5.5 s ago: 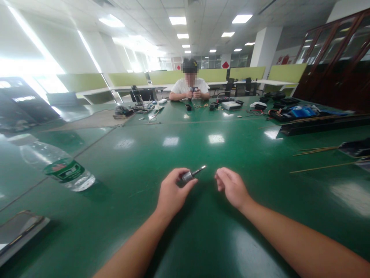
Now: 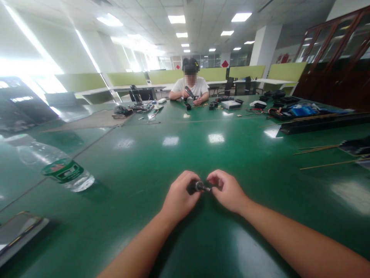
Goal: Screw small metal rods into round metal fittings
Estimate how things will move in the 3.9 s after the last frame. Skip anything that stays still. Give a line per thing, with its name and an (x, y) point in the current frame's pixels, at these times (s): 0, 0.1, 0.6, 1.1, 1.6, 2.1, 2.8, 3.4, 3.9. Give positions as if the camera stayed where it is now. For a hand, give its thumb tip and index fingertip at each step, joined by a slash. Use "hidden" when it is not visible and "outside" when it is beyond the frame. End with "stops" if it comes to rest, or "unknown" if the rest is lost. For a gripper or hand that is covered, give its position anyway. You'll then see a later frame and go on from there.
right hand: (215, 189)/(208, 182) (215, 188)/(208, 182) (214, 189)/(208, 184) (211, 190)/(207, 184) (209, 190)/(206, 186) (208, 190)/(206, 187) (207, 190)/(206, 187) (207, 187)/(207, 187) (209, 185)/(209, 184)

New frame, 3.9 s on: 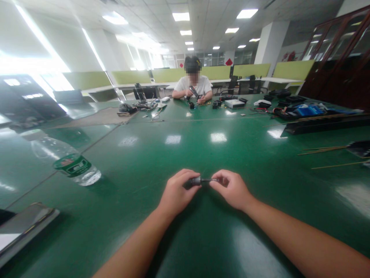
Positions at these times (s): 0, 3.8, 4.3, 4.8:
right hand: (212, 182)/(212, 182) (205, 196)/(209, 198) stops

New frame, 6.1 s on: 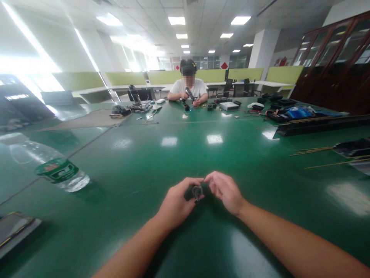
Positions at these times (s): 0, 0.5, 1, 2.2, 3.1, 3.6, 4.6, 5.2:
right hand: (212, 176)/(206, 184) (204, 188)/(205, 186) (205, 188)/(206, 182) (207, 192)/(202, 186) (204, 193)/(203, 191) stops

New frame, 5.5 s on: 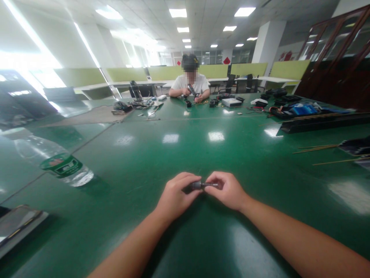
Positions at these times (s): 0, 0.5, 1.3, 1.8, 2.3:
round metal fitting with rod: (197, 185) (194, 184) (193, 181) (193, 180) (184, 172)
left hand: (199, 189)/(202, 181) (197, 187)/(200, 180) (196, 185)/(198, 176) (195, 185)/(196, 176) (190, 177)/(185, 168)
right hand: (206, 189)/(207, 187) (205, 187)/(207, 186) (208, 184)/(209, 184) (208, 182)/(210, 182) (216, 168)/(217, 177)

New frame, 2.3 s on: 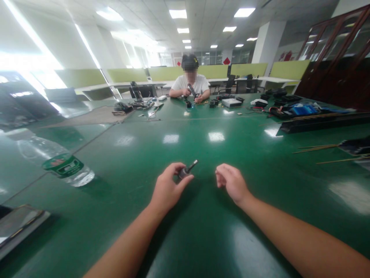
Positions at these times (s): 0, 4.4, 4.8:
right hand: (216, 168)/(216, 176) (203, 189)/(209, 193) (215, 177)/(212, 169)

